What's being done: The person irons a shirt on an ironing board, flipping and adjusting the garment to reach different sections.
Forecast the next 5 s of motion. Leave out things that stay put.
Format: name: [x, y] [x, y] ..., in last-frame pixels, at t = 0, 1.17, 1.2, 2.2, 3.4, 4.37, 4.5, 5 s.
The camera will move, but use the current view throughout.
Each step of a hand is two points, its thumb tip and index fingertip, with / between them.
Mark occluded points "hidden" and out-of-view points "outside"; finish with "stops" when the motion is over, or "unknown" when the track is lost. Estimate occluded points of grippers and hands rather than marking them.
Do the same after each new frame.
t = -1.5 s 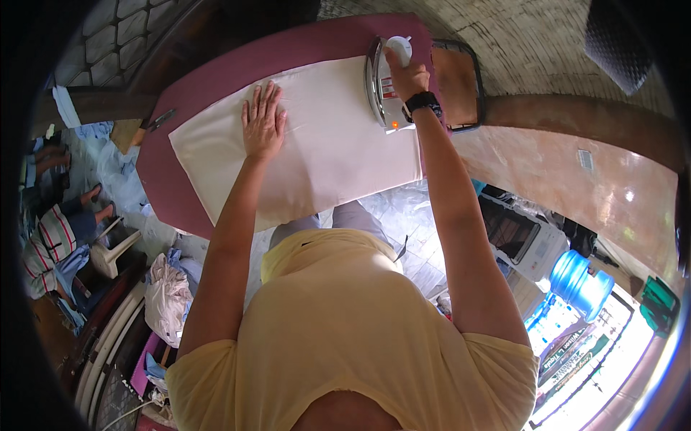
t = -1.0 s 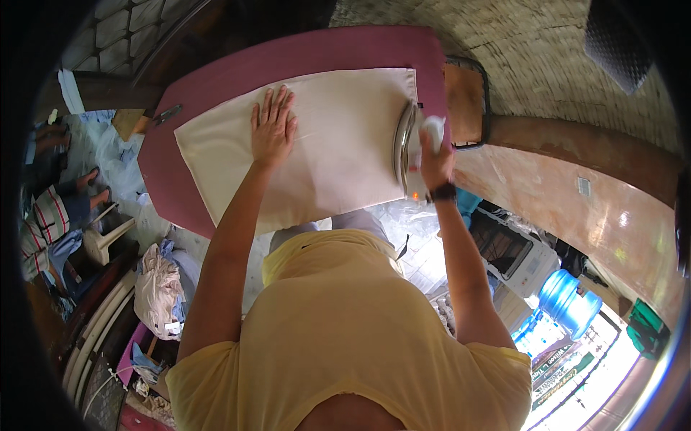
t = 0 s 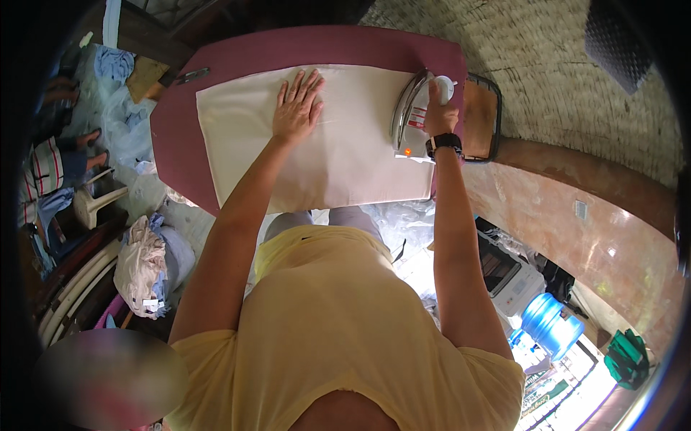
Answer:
white and chrome clothes iron: [419, 114] [388, 191] [395, 186] [434, 111] [484, 127] [490, 134] stops
cream satin shirt: [318, 140] [318, 140] [318, 140] [318, 140] [318, 140] [317, 139] [317, 149] [365, 217]
left hand: [321, 100]/[322, 78] [320, 100]/[324, 78] [319, 99]/[324, 78] [318, 99]/[322, 78] [282, 116]/[283, 97] [202, 105]/[190, 103] [185, 139]/[181, 130] unknown
right hand: [430, 79]/[438, 94] [387, 186]/[399, 183] [395, 181]/[406, 180] [439, 82]/[446, 100] [488, 109]/[505, 116] [435, 99]/[436, 102] [457, 132]/[455, 133] [610, 99]/[606, 92]

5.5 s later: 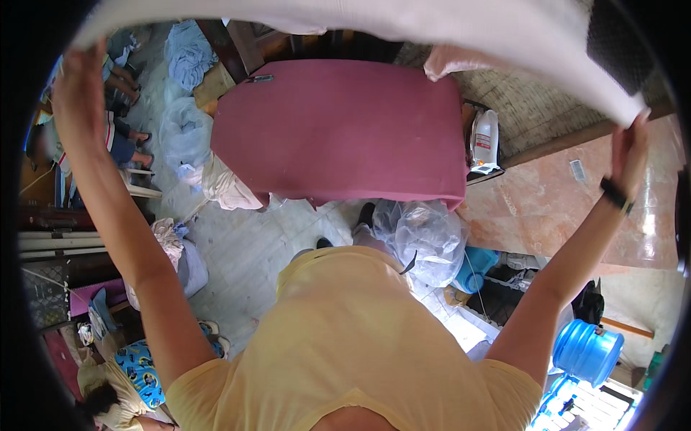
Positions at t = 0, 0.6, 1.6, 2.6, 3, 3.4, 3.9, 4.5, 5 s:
cream satin shirt: [399, 19] [361, 162] [347, 149] [329, 151] [335, 153] [356, 163] [357, 164] [357, 162] [345, 155]
navy and white hang tag: hidden hidden [378, 86] [378, 86] [378, 86] [378, 86] [378, 94] [341, 77] [341, 77]
left hand: [91, 54]/[95, 36] [263, 260]/[269, 255] [264, 99]/[252, 102] [251, 113]/[245, 104] [259, 117]/[253, 110] [352, 83]/[355, 73] [366, 89]/[368, 81] [389, 98]/[387, 89] [312, 88]/[307, 78]
right hand: [642, 114]/[636, 104] [441, 238]/[448, 246] [364, 126]/[367, 122] [327, 97]/[333, 86] [325, 92]/[329, 83] [424, 107]/[422, 100] [441, 115]/[442, 105] [412, 118]/[418, 111] [389, 100]/[392, 94]

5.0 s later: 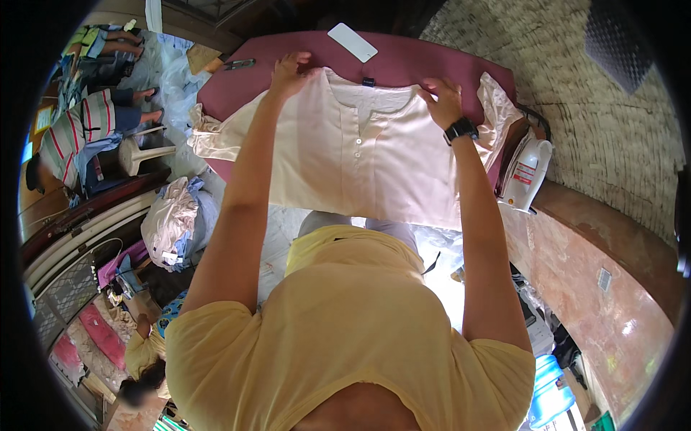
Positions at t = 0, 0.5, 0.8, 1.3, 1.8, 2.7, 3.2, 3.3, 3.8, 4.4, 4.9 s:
white and chrome clothes iron: [525, 171] [525, 171] [525, 171] [525, 171] [525, 171] [525, 171] [524, 176] [516, 179] [421, 178] [417, 139] [416, 125]
cream satin shirt: [356, 153] [357, 152] [353, 150] [361, 165] [247, 141] [345, 143] [344, 148] [347, 146] [341, 149] [342, 144] [337, 138]
left hand: [316, 67]/[309, 53] [326, 64]/[324, 58] [396, 82]/[402, 75] [362, 100]/[370, 97] [126, 149]/[126, 141] [406, 91]/[406, 82] [404, 90]/[404, 82] [406, 90]/[407, 83] [408, 85]/[408, 76] [412, 79]/[402, 71] [397, 67]/[392, 60]
right hand: [419, 91]/[425, 82] [420, 88]/[425, 85] [374, 121]/[372, 111] [388, 167]/[400, 150] [188, 222]/[194, 211] [415, 158]/[438, 165] [535, 145]/[544, 157] [514, 150]/[538, 143] [410, 176]/[438, 164] [410, 134]/[438, 128] [408, 118]/[437, 113]

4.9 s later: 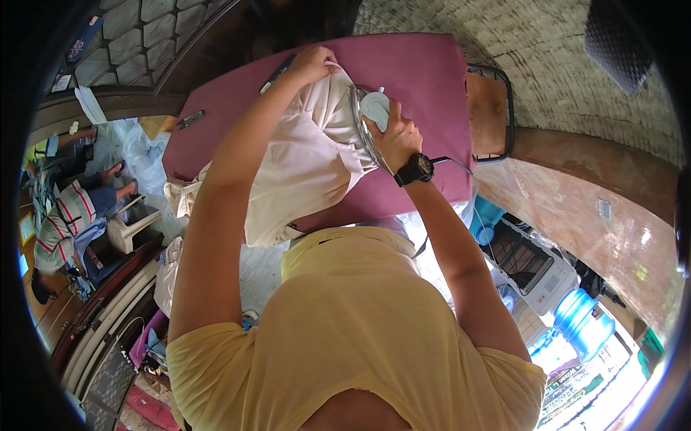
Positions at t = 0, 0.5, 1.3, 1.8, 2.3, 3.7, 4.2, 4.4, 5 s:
white and chrome clothes iron: [375, 124] [368, 108] [369, 107] [365, 99] [397, 168] [384, 92] [496, 120] [496, 121] [497, 128]
cream satin shirt: [304, 162] [305, 164] [299, 163] [303, 165] [304, 167] [309, 174] [309, 174] [309, 174] [265, 190]
navy and white hang tag: [278, 73] [278, 73] [278, 73] [278, 73] hidden hidden [283, 67] [316, 94] [344, 145]
left hand: [338, 71]/[331, 66] [334, 65]/[332, 62] [331, 64]/[334, 60] [329, 63]/[329, 57] [331, 62]/[328, 54] [308, 49]/[307, 41] [286, 79]/[270, 75] [332, 112]/[318, 105] [315, 146]/[305, 151]
right hand: [365, 119]/[390, 104] [354, 102]/[380, 87] [355, 96]/[380, 83] [350, 91]/[374, 76] [389, 170]/[411, 151] [372, 75]/[399, 59] [497, 87]/[519, 97] [496, 91]/[512, 100] [342, 86]/[346, 72]

